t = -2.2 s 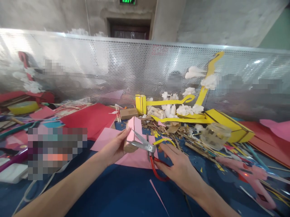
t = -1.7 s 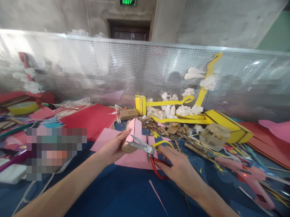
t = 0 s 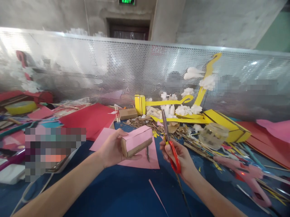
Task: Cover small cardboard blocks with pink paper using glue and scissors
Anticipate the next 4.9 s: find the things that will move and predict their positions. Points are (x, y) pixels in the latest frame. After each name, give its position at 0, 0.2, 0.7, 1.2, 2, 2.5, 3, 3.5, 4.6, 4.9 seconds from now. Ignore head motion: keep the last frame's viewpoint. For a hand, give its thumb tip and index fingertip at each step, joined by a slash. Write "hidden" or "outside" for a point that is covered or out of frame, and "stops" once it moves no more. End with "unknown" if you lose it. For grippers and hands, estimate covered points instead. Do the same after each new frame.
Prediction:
cardboard block covered in pink paper: (137, 141) (140, 142) (138, 137) (134, 132) (133, 133) (133, 134) (134, 134) (133, 133) (137, 136) (137, 136)
red and yellow scissors: (169, 141) (170, 140) (166, 142) (163, 144) (162, 145) (162, 145) (164, 148) (162, 146) (159, 146) (159, 145)
left hand: (130, 133)/(141, 135) (129, 132)/(141, 135) (134, 132)/(131, 129) (129, 130)/(128, 123) (128, 130)/(127, 124) (127, 129)/(127, 124) (128, 130)/(128, 125) (128, 130)/(128, 125) (127, 138)/(132, 126) (127, 137)/(132, 127)

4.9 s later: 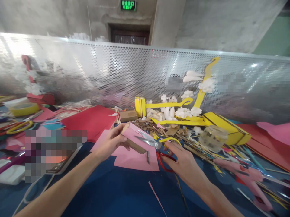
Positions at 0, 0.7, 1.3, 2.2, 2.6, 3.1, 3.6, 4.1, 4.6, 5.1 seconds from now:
cardboard block covered in pink paper: (137, 137) (138, 138) (138, 137) (139, 143) (139, 143) (139, 141) (137, 139) (125, 136) (128, 136) (130, 134)
red and yellow scissors: (159, 147) (161, 147) (158, 147) (155, 148) (156, 149) (160, 150) (174, 142) (165, 147) (172, 152) (180, 156)
left hand: (128, 139)/(132, 128) (131, 135)/(133, 129) (130, 139)/(134, 128) (133, 145)/(138, 132) (136, 142)/(139, 132) (135, 140)/(136, 129) (130, 132)/(128, 126) (123, 128)/(124, 126) (128, 129)/(127, 130) (128, 132)/(130, 129)
right hand: (165, 154)/(162, 151) (162, 154)/(162, 149) (162, 153)/(160, 147) (162, 154)/(157, 149) (163, 156)/(158, 154) (160, 153)/(162, 158) (172, 140)/(167, 146) (168, 151)/(166, 151) (176, 155)/(175, 159) (259, 198)/(264, 194)

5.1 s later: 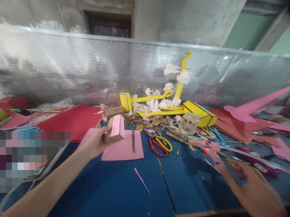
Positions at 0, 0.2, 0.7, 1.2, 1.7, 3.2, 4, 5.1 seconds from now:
pink hot glue gun: (208, 148) (209, 147) (218, 140) (146, 128) (149, 135) stops
left hand: (113, 128)/(115, 125) (114, 128)/(116, 125) (113, 126)/(115, 124) (113, 125)/(116, 124) (117, 126)/(117, 125) (118, 127)/(118, 123) stops
right hand: (217, 164)/(222, 160) (208, 154)/(212, 156) (209, 146)/(208, 154) (147, 133)/(146, 143) (150, 142)/(150, 151) (148, 143)/(149, 149) (147, 144)/(151, 154) (148, 143)/(151, 153)

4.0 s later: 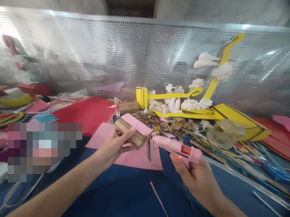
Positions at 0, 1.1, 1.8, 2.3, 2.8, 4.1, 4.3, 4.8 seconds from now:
pink hot glue gun: (179, 150) (179, 150) (180, 150) (181, 150) (187, 146) (186, 149) stops
left hand: (136, 127)/(134, 123) (135, 127)/(134, 124) (135, 127)/(134, 124) (135, 128)/(134, 123) (132, 126)/(132, 127) (137, 130)/(134, 119) (138, 131)/(134, 119) (141, 135)/(138, 123)
right hand: (171, 156)/(175, 170) (172, 155)/(175, 168) (172, 156)/(178, 172) (173, 156)/(173, 166) (178, 151)/(180, 166) (178, 153)/(174, 157) stops

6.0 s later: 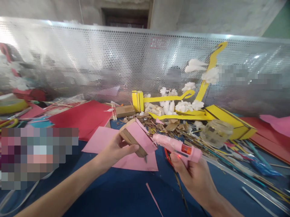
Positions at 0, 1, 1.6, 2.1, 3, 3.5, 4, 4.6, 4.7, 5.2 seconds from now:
cardboard block covered in pink paper: (138, 137) (141, 144) (139, 140) (136, 136) (133, 132) (131, 130) stops
pink hot glue gun: (179, 149) (180, 150) (180, 150) (181, 149) (184, 148) (185, 148) stops
left hand: (140, 145)/(136, 133) (145, 153)/(140, 145) (142, 147)/(140, 143) (139, 144)/(138, 133) (135, 139)/(132, 125) (133, 137)/(129, 121) stops
right hand: (170, 153)/(164, 153) (170, 155)/(168, 160) (172, 155)/(169, 159) (173, 154)/(170, 159) (174, 153)/(170, 157) (176, 152)/(175, 162) (177, 152)/(181, 168) (177, 154)/(181, 169) (177, 154)/(181, 169) (178, 152)/(184, 170)

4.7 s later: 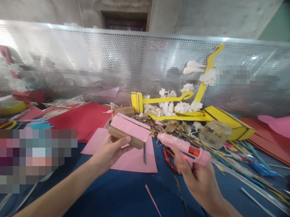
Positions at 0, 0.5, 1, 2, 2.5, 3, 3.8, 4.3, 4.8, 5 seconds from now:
cardboard block covered in pink paper: (130, 131) (130, 131) (131, 132) (133, 134) stops
pink hot glue gun: (185, 150) (185, 149) (184, 148) (184, 152) (186, 150) (183, 149) (184, 149) (185, 149) (179, 145) (180, 144)
left hand: (131, 137)/(128, 123) (131, 136)/(128, 122) (129, 133)/(129, 123) (132, 136)/(131, 125) (133, 137)/(129, 123) (133, 137)/(129, 122) (134, 139)/(130, 124) (135, 141)/(130, 128) (136, 140)/(130, 124) (135, 140)/(131, 126)
right hand: (176, 155)/(180, 170) (177, 153)/(183, 171) (176, 154)/(176, 165) (175, 159)/(180, 177) (177, 157)/(180, 175) (175, 156)/(179, 175) (176, 156)/(179, 173) (177, 157)/(179, 175) (175, 150)/(177, 173) (179, 149)/(172, 165)

